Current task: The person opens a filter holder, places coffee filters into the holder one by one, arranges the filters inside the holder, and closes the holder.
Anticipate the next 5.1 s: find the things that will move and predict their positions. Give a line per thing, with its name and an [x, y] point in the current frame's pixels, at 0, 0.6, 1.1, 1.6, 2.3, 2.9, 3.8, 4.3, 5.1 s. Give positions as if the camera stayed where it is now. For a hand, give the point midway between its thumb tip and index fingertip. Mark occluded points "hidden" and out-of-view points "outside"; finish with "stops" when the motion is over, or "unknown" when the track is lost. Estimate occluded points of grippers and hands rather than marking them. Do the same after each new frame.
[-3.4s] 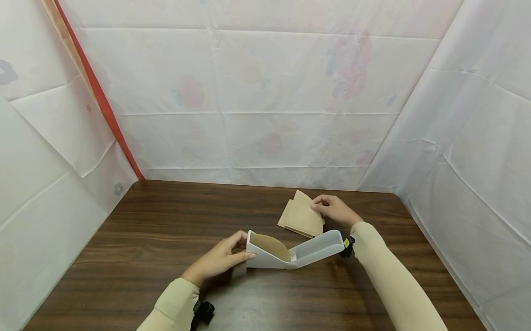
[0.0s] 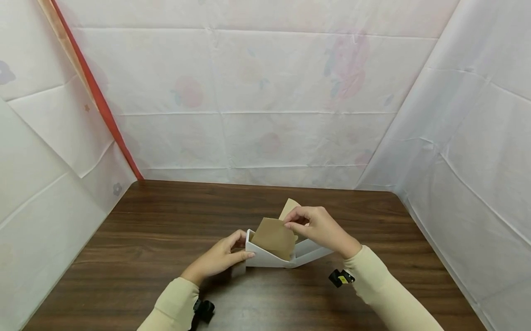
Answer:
right hand: [279, 228] [273, 235] [270, 241] [268, 245] [267, 245] [268, 243] [287, 221] [299, 214] [302, 212]

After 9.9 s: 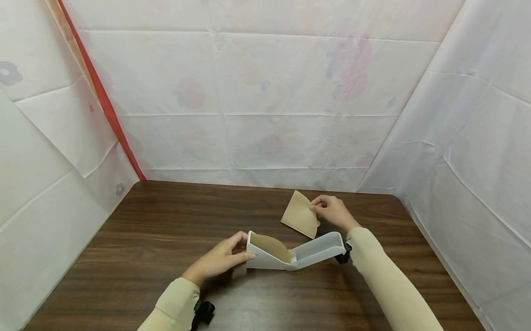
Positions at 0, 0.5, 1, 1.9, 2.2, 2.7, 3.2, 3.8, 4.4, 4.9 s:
brown paper coffee filter: [300, 215] [300, 213] [299, 212] [291, 215] [287, 220] [280, 230] [274, 239] [272, 244] [271, 246] [272, 249]
right hand: [304, 208] [303, 206] [304, 204] [299, 207] [296, 212] [287, 220] [277, 228] [272, 235] [271, 240] [271, 248]

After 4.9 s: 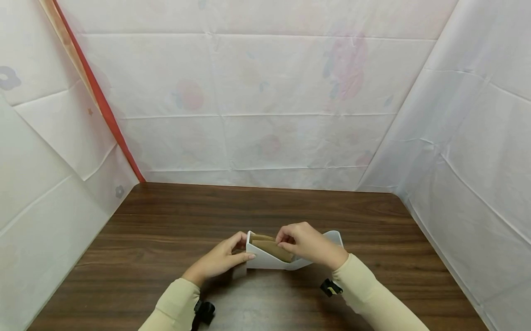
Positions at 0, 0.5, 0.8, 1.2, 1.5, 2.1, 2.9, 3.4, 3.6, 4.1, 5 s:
translucent hinged filter holder lid: [333, 238] [333, 238] [333, 238] [333, 238] [333, 238] [333, 238] [333, 238] [333, 238] [317, 249] [318, 248] [308, 245]
right hand: [271, 248] [269, 247] [269, 245] [270, 243] [276, 237] [290, 234] [314, 239] [321, 243] [323, 244] [324, 246] [309, 241]

